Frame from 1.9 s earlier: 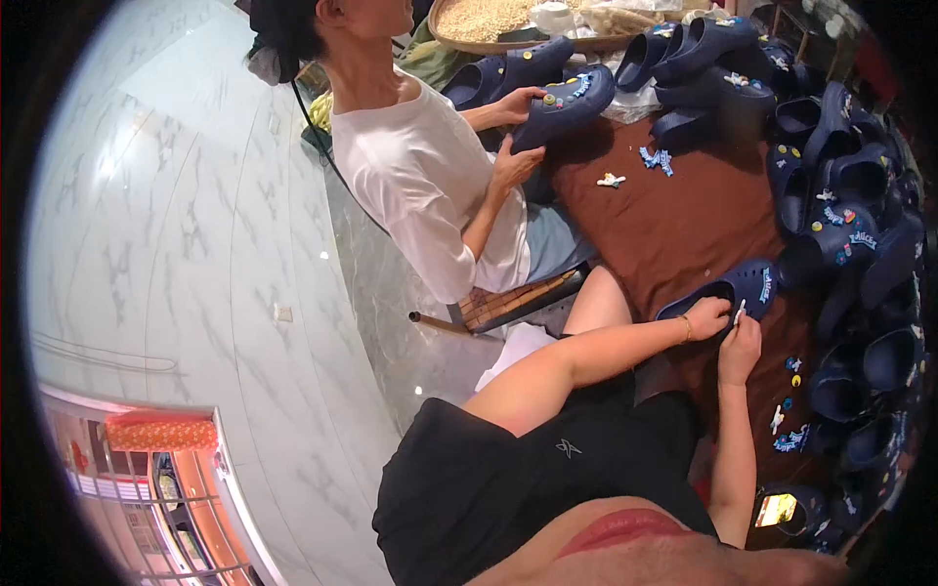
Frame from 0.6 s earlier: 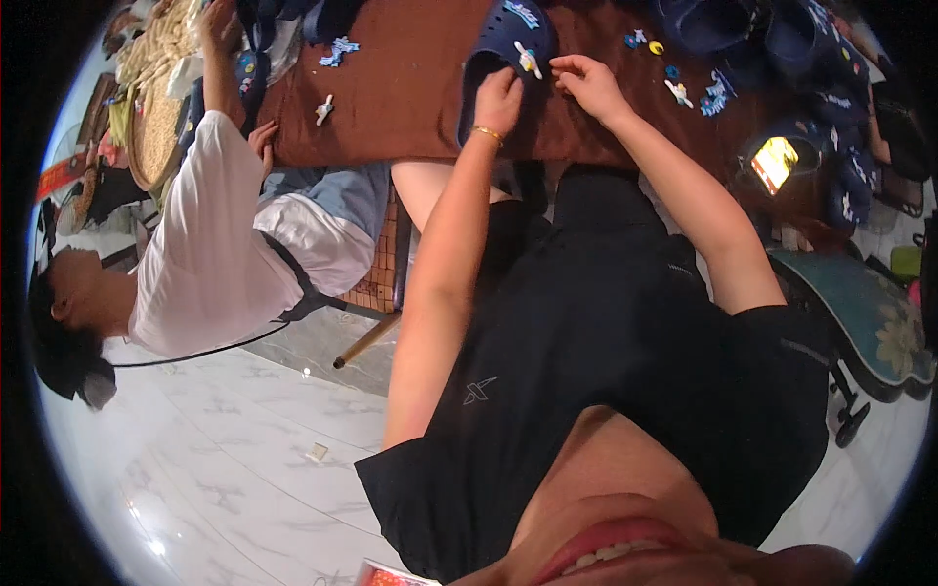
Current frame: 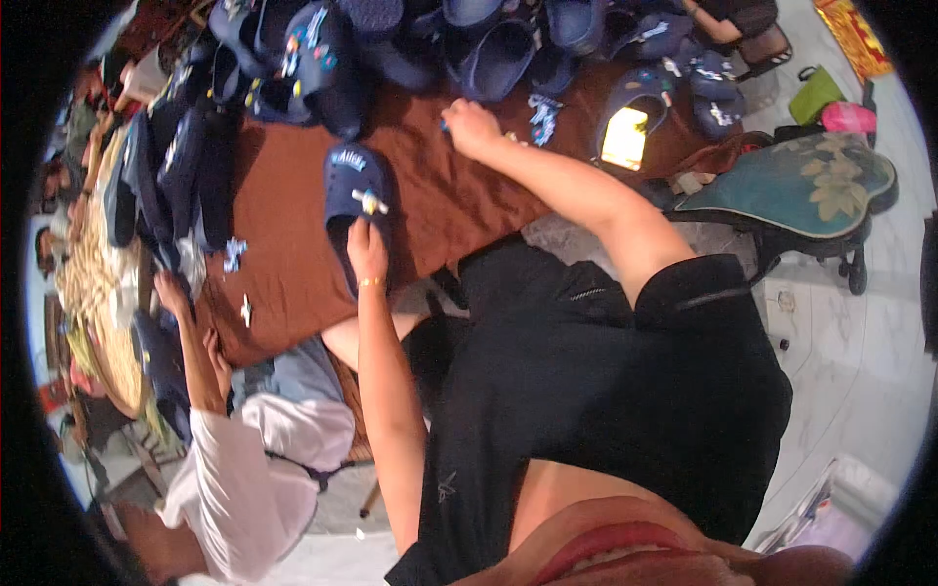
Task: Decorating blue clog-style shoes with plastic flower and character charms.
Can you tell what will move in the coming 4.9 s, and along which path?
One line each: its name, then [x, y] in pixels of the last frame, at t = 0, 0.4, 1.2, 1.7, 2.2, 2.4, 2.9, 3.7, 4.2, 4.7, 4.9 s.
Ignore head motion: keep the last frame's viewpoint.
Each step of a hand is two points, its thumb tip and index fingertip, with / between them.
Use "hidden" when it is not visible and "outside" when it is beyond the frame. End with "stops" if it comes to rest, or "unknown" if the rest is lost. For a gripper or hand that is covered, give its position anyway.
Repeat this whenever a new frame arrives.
navy clog with Alice lettering: [356, 205] [359, 193] [361, 218] [358, 216] [371, 216] [374, 215] [361, 214] [360, 201] [363, 196] [359, 206] [359, 209]
white rabbit charm: [369, 202] [376, 184] [381, 189] [383, 189] [391, 181] [392, 179] [382, 184] stops
small blue and white charm: [432, 120] [426, 120] [307, 209] [311, 209] [315, 204] [317, 202] [321, 198] [326, 194] [327, 192] [324, 195] [322, 198]
blue flower charm: [444, 126] [418, 131] hidden hidden hidden hidden [385, 157] [382, 144] [380, 137] [329, 158] [330, 170]
left hand: [376, 225]/[370, 215] [380, 221]/[377, 213] [382, 223]/[381, 218] [383, 222]/[381, 218] [397, 214]/[394, 209] [396, 211]/[395, 208] [388, 219]/[383, 212] [386, 219]/[382, 213] stops
right hand: [455, 125]/[454, 123] [436, 118]/[436, 114] [325, 190]/[328, 181] [335, 189]/[332, 185] [338, 178]/[334, 174] [340, 176]/[339, 168] [333, 179]/[333, 175] [356, 147]/[351, 145] [389, 137]/[386, 129] [341, 161]/[336, 153] [343, 166]/[329, 151]

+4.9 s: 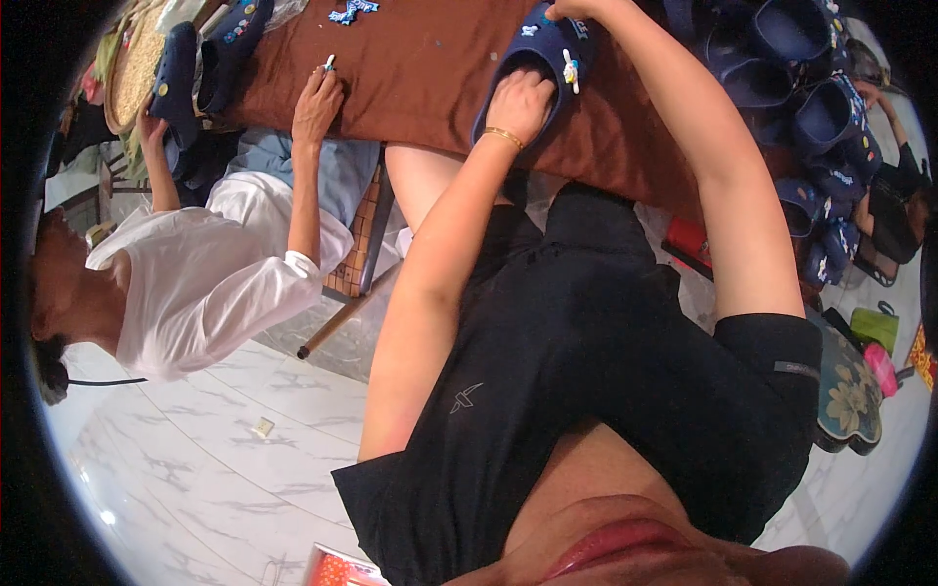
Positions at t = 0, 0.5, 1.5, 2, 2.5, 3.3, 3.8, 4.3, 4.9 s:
navy clog with Alice lettering: [533, 67] [556, 55] [564, 59] [558, 69] [559, 68] [557, 67] [553, 66] [552, 60] [546, 60]
white rabbit charm: [570, 70] [579, 66] [600, 65] [595, 78] [594, 71] [592, 70] [589, 67] [577, 66] [573, 73]
small blue and white charm: [529, 29] [540, 25] [559, 27] [558, 38] [554, 31] [552, 30] [549, 28] [538, 28] [533, 31]
blue flower charm: [545, 13] [562, 14] [569, 12] [566, 23] [565, 19] [562, 16] [561, 14] [549, 13] [552, 18]
round yellow charm: [694, 87] [694, 87] hidden hidden [647, 70] [645, 69] [644, 66] [630, 63] [589, 57]
left hand: [548, 100]/[548, 96] [555, 99]/[556, 87] [577, 94]/[576, 91] [572, 101]/[572, 97] [572, 95]/[571, 94] [568, 97]/[566, 96] [567, 97]/[565, 94] [552, 96]/[552, 93] [549, 103]/[550, 95]
right hand: [554, 21]/outside [603, 37]/[608, 27] [699, 85]/[704, 81] [679, 73]/[681, 75] [648, 69]/[652, 69] [644, 70]/[651, 69] [644, 67]/[649, 65] [628, 61]/[637, 58] [594, 54]/[594, 59]

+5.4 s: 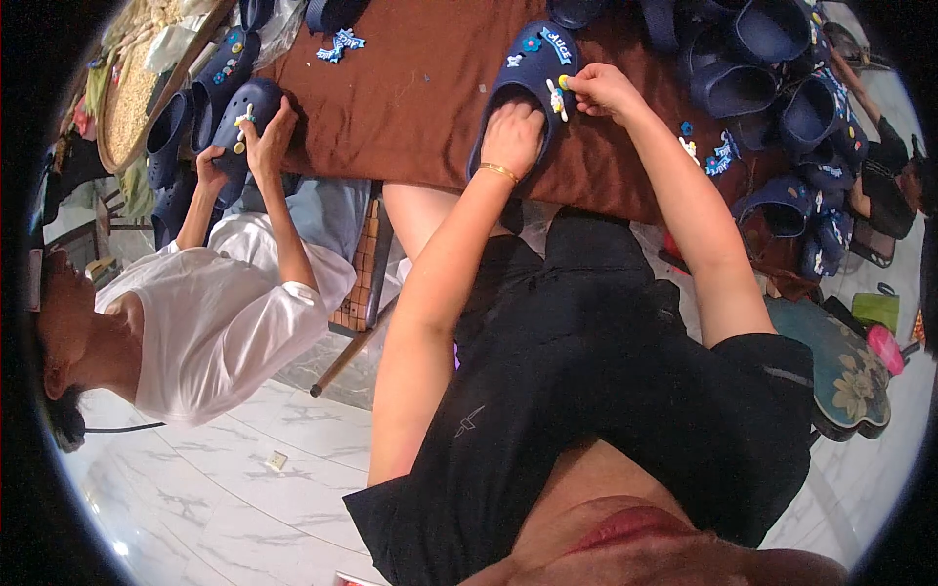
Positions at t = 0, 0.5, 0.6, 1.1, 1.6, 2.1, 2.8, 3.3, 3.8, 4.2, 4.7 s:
navy clog with Alice lettering: [528, 88] [530, 86] [531, 89] [526, 90] [529, 93] outside hidden hidden hidden hidden hidden
navy clog with smiley and sunflower: outside outside outside outside outside outside outside outside outside outside [495, 86]
white rabbit charm: [557, 100] [556, 96] [557, 95] [551, 95] [542, 99] [634, 31] hidden hidden hidden hidden hidden
small blue and white charm: [514, 60] [513, 59] [512, 58] [507, 59] [503, 66] outside hidden hidden hidden hidden hidden
blue flower charm: [531, 44] [529, 43] [530, 43] [525, 42] [521, 48] outside hidden hidden hidden hidden hidden
round yellow charm: [564, 82] [568, 80] [568, 78] [563, 77] [559, 81] outside hidden hidden hidden hidden hidden
left hand: [538, 130]/[536, 128] [537, 128]/[534, 123] [536, 129]/[533, 121] [532, 132]/[530, 120] [532, 129]/[523, 109] [598, 120]/[595, 68] [480, 126]/[477, 98] [466, 115]/[456, 98] [468, 117]/[461, 103] [469, 114]/[457, 103] [510, 116]/[470, 81]
right hand: [564, 83]/[573, 88] [588, 95]/[589, 99] [615, 99]/[616, 95] [657, 125]/[658, 125] [529, 193]/[541, 172] [578, 120]/[598, 78] [599, 85]/[595, 76] [521, 2]/outside outside [490, 50]/[495, 37] [519, 166]/[519, 146]

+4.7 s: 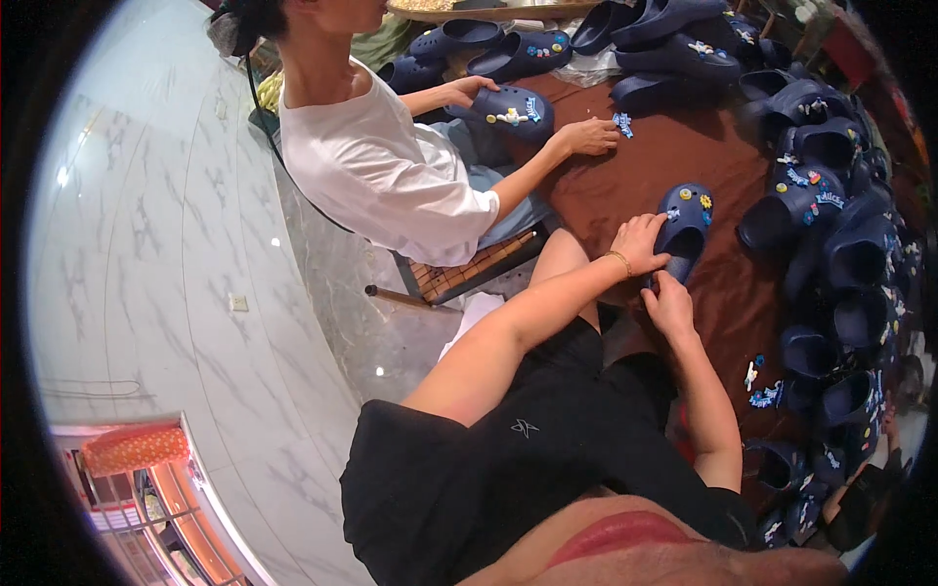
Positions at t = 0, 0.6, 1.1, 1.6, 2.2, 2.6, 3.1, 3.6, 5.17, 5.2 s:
navy clog with smiley and sunflower: [682, 231] [677, 246] [669, 250] [670, 247] [669, 245] [667, 246] [677, 248] [668, 244] stops
blue flower charm: [759, 359] [759, 359] hidden hidden hidden hidden [742, 319] [736, 310] hidden hidden
left hand: [668, 259]/[664, 217] [645, 251]/[662, 243] [662, 267]/[662, 264] [664, 268]/[665, 266] [665, 271]/[664, 267] [664, 269]/[662, 267] [670, 274]/[668, 271] [663, 270]/[660, 266] stops
right hand: [648, 293]/[657, 282] [722, 342]/[726, 336] [759, 359]/[770, 359] [751, 320]/[751, 314] [737, 310]/[739, 304] [735, 313]/[739, 305] [736, 321]/[742, 318] stops

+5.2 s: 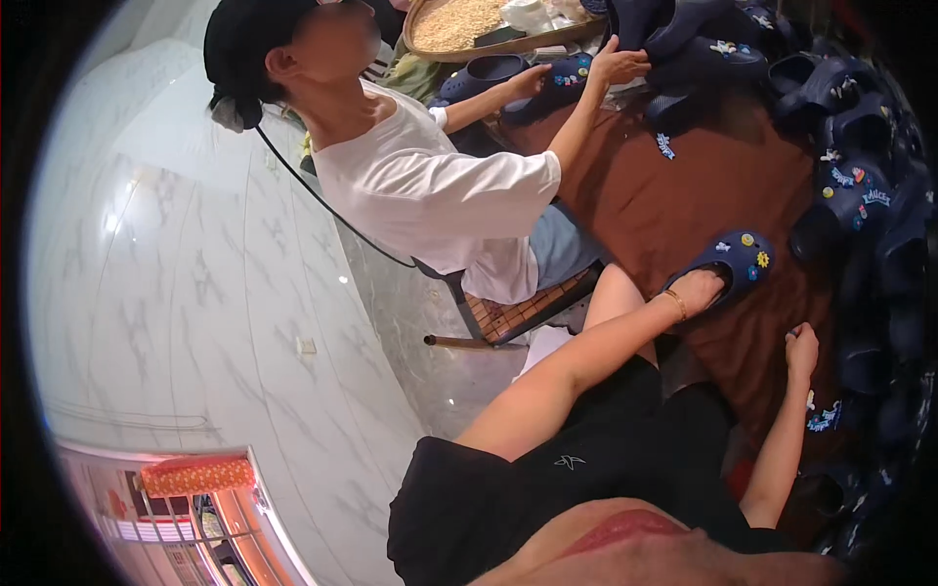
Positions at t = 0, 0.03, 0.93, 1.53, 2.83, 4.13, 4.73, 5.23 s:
blue flower charm: hidden hidden [756, 282] [746, 277] [737, 315] stops
white rabbit charm: [811, 400] [811, 400] [811, 400] [811, 400] [795, 314] [723, 237] [760, 220] [792, 309]
left hand: [720, 296]/[717, 292] [719, 296]/[716, 292] [712, 288]/[713, 285] [714, 291]/[711, 288] [712, 288]/[711, 284] [710, 286]/[707, 281] [718, 295]/[717, 291] [701, 279]/[699, 276]
right hand: [793, 337]/[799, 335] [792, 336]/[798, 335] [755, 287]/[757, 281] [741, 279]/[745, 291] [797, 323]/[801, 319] [733, 227]/[732, 239] [766, 219]/[766, 216] [795, 312]/[800, 304]

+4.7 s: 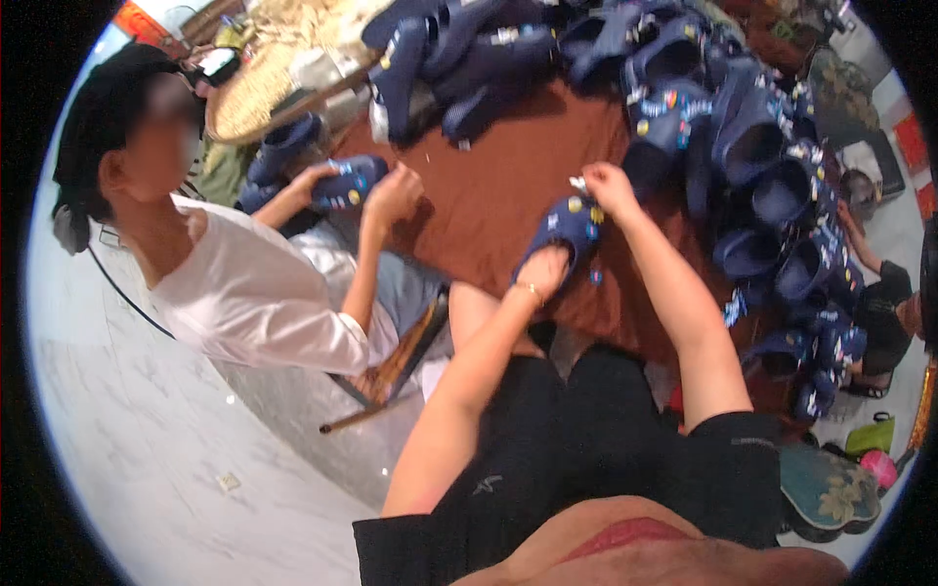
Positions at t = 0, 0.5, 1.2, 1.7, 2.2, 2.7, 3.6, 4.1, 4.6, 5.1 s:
navy clog with smiley and sunflower: [561, 242] [550, 229] [551, 231] [552, 237] [557, 236] [552, 237] [554, 241] [553, 241] [545, 203] [542, 212]
white rabbit charm: [579, 182] [645, 243] [692, 273] stops
tiny pale blue charm: hidden hidden [733, 288] [678, 263] [603, 234] [573, 197] hidden hidden hidden hidden
left hand: [566, 265]/[563, 262] [543, 259]/[540, 257] [536, 256]/[538, 248] [546, 259]/[543, 254] [553, 259]/[550, 255] [555, 258]/[553, 255] [559, 266]/[554, 263] [561, 264]/[558, 259] [556, 238]/[552, 233] [552, 228]/[547, 225]
right hand: [585, 178]/[584, 175] [648, 243]/[649, 234] [730, 293]/[734, 297] [726, 287]/[730, 290] [605, 235]/[604, 230] [573, 194]/[574, 192] [581, 201]/[586, 199] [585, 201]/[588, 191] [506, 273]/[494, 243] [502, 412]/[457, 354]

